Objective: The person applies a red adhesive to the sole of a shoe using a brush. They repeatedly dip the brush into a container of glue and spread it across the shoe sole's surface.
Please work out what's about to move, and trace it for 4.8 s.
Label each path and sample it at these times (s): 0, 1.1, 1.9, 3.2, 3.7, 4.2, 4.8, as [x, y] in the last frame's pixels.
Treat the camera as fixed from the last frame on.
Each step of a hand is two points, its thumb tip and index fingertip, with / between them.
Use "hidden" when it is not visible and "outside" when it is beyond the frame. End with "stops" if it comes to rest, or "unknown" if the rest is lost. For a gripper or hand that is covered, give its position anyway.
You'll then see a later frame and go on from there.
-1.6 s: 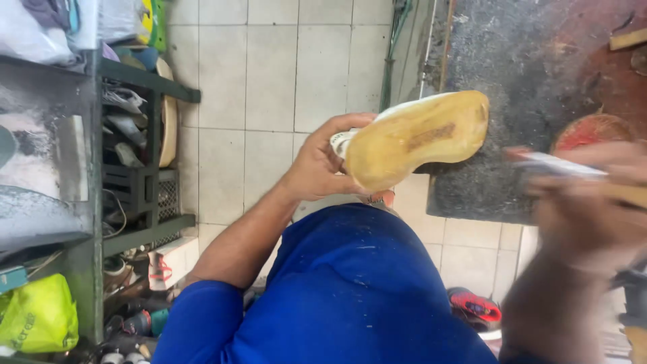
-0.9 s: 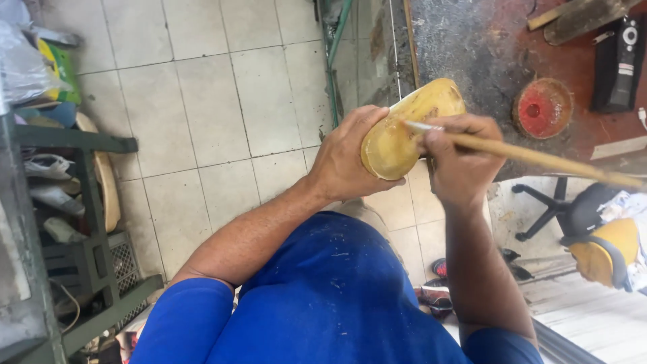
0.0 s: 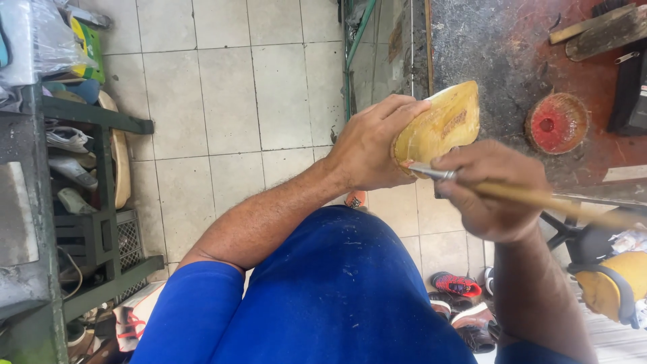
white shoe with yellow sole: [440, 128] [436, 132] [432, 130] [500, 128] [519, 140] [515, 136] [428, 103]
long wooden-handled brush: [541, 200] [559, 165] [591, 108] [584, 32] outside outside [640, 259]
left hand: [421, 172]/[429, 103] [415, 171]/[426, 113] [406, 163]/[408, 114] [483, 160]/[482, 112] [488, 167]/[503, 111] [483, 163]/[499, 109] [409, 148]/[401, 80]
right hand: [439, 185]/[451, 180] [468, 128]/[496, 134] [496, 87]/[517, 85] [522, 128]/[551, 133] [596, 166]/[640, 169] [529, 168]/[559, 171] [545, 239]/[567, 237]

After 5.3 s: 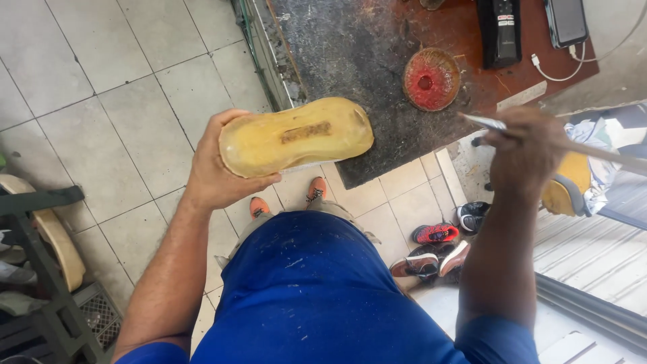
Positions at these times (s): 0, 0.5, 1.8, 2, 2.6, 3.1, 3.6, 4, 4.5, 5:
white shoe with yellow sole: [296, 136] [297, 137] [294, 152] [295, 151] [303, 153] [302, 168] [308, 164] [308, 148] [305, 166] [312, 160]
long wooden-handled brush: [566, 145] [534, 70] [388, 137] [382, 140] [410, 126] [422, 157] [410, 147] [412, 167] [424, 163] [410, 161]
left hand: [279, 180]/[247, 114] [279, 179]/[244, 117] [300, 187]/[265, 127] [303, 187]/[270, 127] [310, 184]/[277, 128] [308, 197]/[275, 149] [306, 191]/[280, 146] [312, 187]/[278, 126] [302, 195]/[274, 155] [314, 194]/[284, 144]
right hand: [497, 124]/[512, 123] [443, 81]/[453, 70] [306, 162]/[319, 154] [299, 169]/[311, 163] [329, 118]/[346, 123] [341, 139]/[359, 145] [333, 143]/[353, 139] [325, 177]/[326, 189] [335, 143]/[353, 145] [332, 173]/[338, 182]

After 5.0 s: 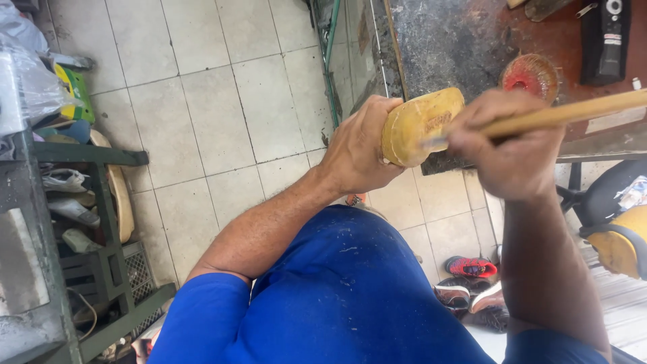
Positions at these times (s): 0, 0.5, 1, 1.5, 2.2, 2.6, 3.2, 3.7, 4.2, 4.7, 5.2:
white shoe with yellow sole: [422, 124] [423, 113] [428, 114] [430, 119] [408, 104] [417, 103] [440, 91] [441, 89] [439, 87] [439, 91] [437, 92]
long wooden-handled brush: [546, 118] [558, 149] [564, 164] [572, 84] outside outside outside outside [624, 72] [589, 14] outside
left hand: [411, 160]/[401, 105] [418, 147]/[397, 88] [424, 151]/[405, 87] [426, 149]/[414, 91] [381, 131]/[394, 42] [392, 69]/[395, 31] [437, 14]/[441, 26] outside/[456, 21] outside/[456, 15] stops
right hand: [455, 128]/[460, 136] [457, 149]/[466, 150] [458, 160]/[464, 163] [464, 78]/[489, 79] [629, 99]/[621, 107] [551, 83]/[559, 76] [590, 74]/[592, 82] [571, 92]/[588, 82] [570, 79]/[591, 63] [487, 34]/[508, 20] [493, 7]/outside

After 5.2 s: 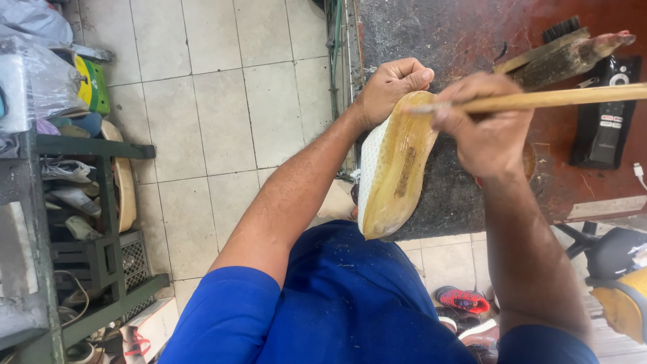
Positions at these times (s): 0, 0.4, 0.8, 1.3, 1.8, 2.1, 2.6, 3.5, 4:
long wooden-handled brush: [541, 99] [516, 177] [516, 199] [548, 97] [567, 92] [564, 99] [542, 105] [500, 257] [511, 223]
right hand: [439, 107]/[452, 103] [407, 187]/[413, 188] [418, 179]/[417, 190] [460, 79]/[479, 82] [474, 83]/[490, 84] [465, 82]/[481, 85] [437, 98]/[445, 109] [405, 191]/[402, 205] [421, 178]/[436, 210]

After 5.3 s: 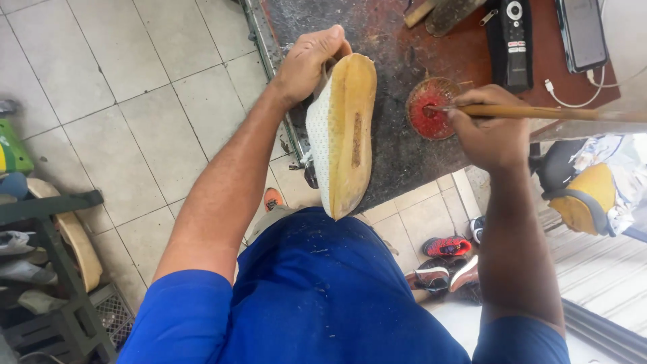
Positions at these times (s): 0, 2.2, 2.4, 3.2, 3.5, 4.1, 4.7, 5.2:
white shoe with yellow sole: [343, 135] [335, 119] [322, 126] [303, 159] [296, 172] [306, 197] stops
long wooden-handled brush: [546, 113] [448, 156] [442, 149] [429, 166] [458, 192] [471, 186] [472, 185] [468, 224]
left hand: [340, 27]/[352, 63] [299, 43]/[309, 30] [274, 47]/[296, 40] unknown
right hand: [453, 107]/[455, 108] [364, 162]/[370, 175] [356, 158]/[360, 164] [364, 204]/[369, 207] [413, 192]/[426, 188] [400, 172]/[414, 174] [398, 180]/[409, 183] [378, 202]/[391, 207]

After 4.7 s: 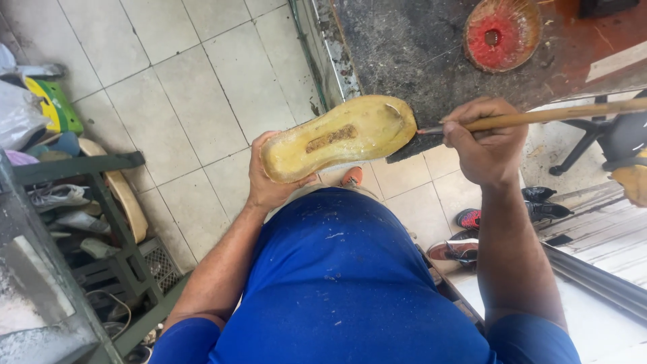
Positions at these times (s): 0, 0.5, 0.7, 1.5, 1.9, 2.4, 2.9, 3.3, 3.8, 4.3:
long wooden-handled brush: [541, 116] [530, 165] [515, 182] [478, 244] [498, 222] [537, 142] [536, 125] [536, 128] [536, 119] [532, 130]
left hand: [314, 180]/[277, 133] [315, 179]/[272, 133] [314, 184]/[273, 138] [311, 189]/[271, 150] [313, 185]/[273, 144] [315, 175]/[277, 126] [311, 165]/[289, 114] [316, 167]/[296, 118] [315, 168]/[294, 120] [313, 168]/[287, 119]
right hand: [446, 116]/[460, 117] [420, 143]/[436, 148] [416, 143]/[431, 153] [392, 171]/[400, 186] [400, 167]/[405, 180] [445, 118]/[460, 122] [448, 116]/[467, 118] [445, 117]/[462, 119] [448, 113]/[462, 114] [436, 132]/[455, 132]

